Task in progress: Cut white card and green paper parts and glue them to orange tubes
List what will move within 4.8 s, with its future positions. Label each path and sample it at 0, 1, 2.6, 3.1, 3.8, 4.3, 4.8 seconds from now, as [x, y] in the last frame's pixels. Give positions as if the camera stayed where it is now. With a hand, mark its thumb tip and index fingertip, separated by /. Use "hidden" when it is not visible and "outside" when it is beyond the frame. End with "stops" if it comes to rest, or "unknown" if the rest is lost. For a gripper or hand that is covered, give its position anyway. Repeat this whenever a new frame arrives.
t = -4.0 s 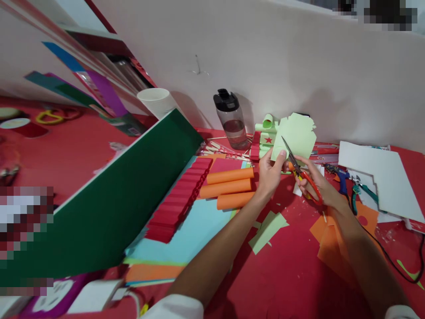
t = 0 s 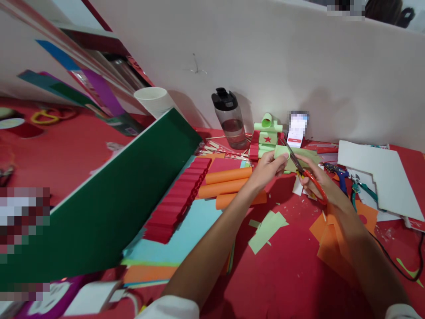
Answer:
light green paper sheet: [299, 159] [289, 162] [288, 163] [289, 163] [288, 162] [288, 165] [289, 166]

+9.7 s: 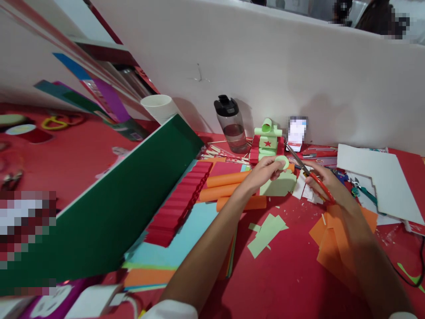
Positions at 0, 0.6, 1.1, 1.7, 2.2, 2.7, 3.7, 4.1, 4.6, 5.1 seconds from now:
scissors with yellow and red handles: [307, 172] [309, 211] [311, 214] stops
light green paper sheet: [279, 184] [279, 184] [279, 184] [279, 184] [279, 184] [283, 181] [295, 259] stops
small green paper disc: [282, 162] [267, 159] hidden hidden hidden hidden [295, 185] [306, 174] [309, 164] [298, 171]
orange paper tube: hidden [277, 168] [277, 168] [277, 168] [277, 168] [277, 168] [277, 168] [278, 171] [286, 170] [286, 179]
left hand: [286, 162]/[278, 171] [272, 162]/[266, 164] [269, 179]/[267, 182] [270, 183]/[269, 187] [272, 183]/[271, 187] [272, 176]/[273, 181] [293, 173]/[290, 181] [274, 176]/[278, 168] [287, 180]/[288, 166] [294, 194]/[296, 180]
right hand: [301, 179]/[297, 163] [321, 219]/[312, 215] [307, 196]/[304, 194] [290, 188]/[289, 182] [288, 192]/[287, 183] [290, 183]/[289, 178] [298, 183]/[296, 182] [306, 176]/[304, 176] [312, 167]/[312, 165] [304, 174]/[299, 171]

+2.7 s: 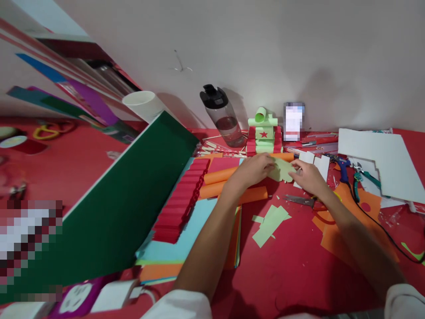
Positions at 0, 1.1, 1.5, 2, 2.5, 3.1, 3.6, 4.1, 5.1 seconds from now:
light green paper sheet: [282, 171] [298, 245] stops
small green paper disc: hidden [295, 175] [306, 163] [308, 152] [297, 159] [284, 165] [284, 165] [286, 165] [288, 165]
orange paper tube: [278, 157] [278, 157] [277, 162] [284, 159] [285, 169] [284, 173] stops
left hand: [271, 167]/[273, 172] [292, 162]/[290, 170] [274, 167]/[277, 158] [286, 170]/[286, 156] [294, 183]/[295, 169] [296, 183]/[295, 174] [298, 184]/[295, 174] [297, 186]/[294, 175] [297, 186]/[298, 174]
right hand: [290, 173]/[289, 167] [298, 172]/[296, 172] [306, 165]/[304, 165] [312, 155]/[311, 153] [303, 162]/[298, 159] [293, 171]/[283, 169] [291, 172]/[284, 168] [286, 174]/[282, 161] unknown

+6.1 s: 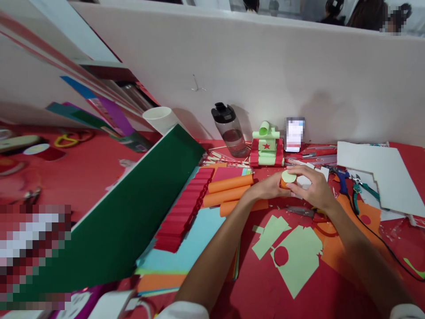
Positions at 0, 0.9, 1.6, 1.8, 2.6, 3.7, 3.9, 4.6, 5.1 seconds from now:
small green paper disc: [289, 176] [289, 177] [286, 176] [286, 176] [306, 168] [289, 197] [289, 206] hidden hidden
orange paper tube: [285, 184] [285, 184] [283, 184] [283, 184] [270, 168] [276, 178] [276, 178] [280, 181] [280, 178]
left hand: [299, 197]/[300, 183] [298, 198]/[298, 185] [292, 199]/[298, 176] [292, 198]/[299, 175] [283, 163]/[280, 158] [278, 186]/[283, 170] [277, 187]/[283, 171] [280, 188]/[287, 174] [284, 185]/[286, 174]
right hand: [288, 184]/[286, 174] [288, 186]/[287, 172] [287, 188]/[284, 176] [287, 186]/[284, 178] [307, 164]/[306, 167] [290, 192]/[285, 191] [291, 201]/[285, 199] [330, 183]/[335, 185] [339, 184]/[343, 186]

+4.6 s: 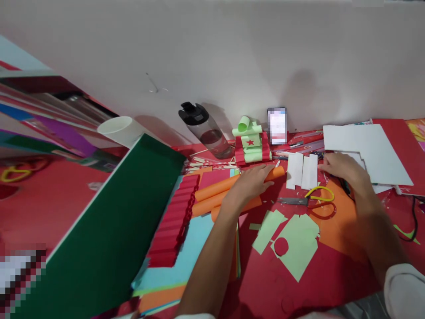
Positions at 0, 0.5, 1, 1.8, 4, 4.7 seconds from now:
orange paper tube: [270, 175] [270, 172] [266, 167] [272, 180] stops
blue hot glue gun: [330, 160] [332, 157] [329, 149] [327, 144] [351, 127] [334, 138]
white card strip: [313, 171] [313, 171] [313, 171] [313, 171] [289, 116] [299, 128]
left hand: [271, 182]/[276, 166] [274, 178]/[275, 166] [279, 175]/[274, 168] [287, 170]/[287, 157] [290, 126]/[282, 122] [290, 137]/[288, 137]
right hand: [319, 168]/[325, 169] [329, 167]/[333, 168] [325, 160]/[333, 161] [325, 156]/[332, 160] [331, 144]/[334, 141] [320, 151]/[317, 143]

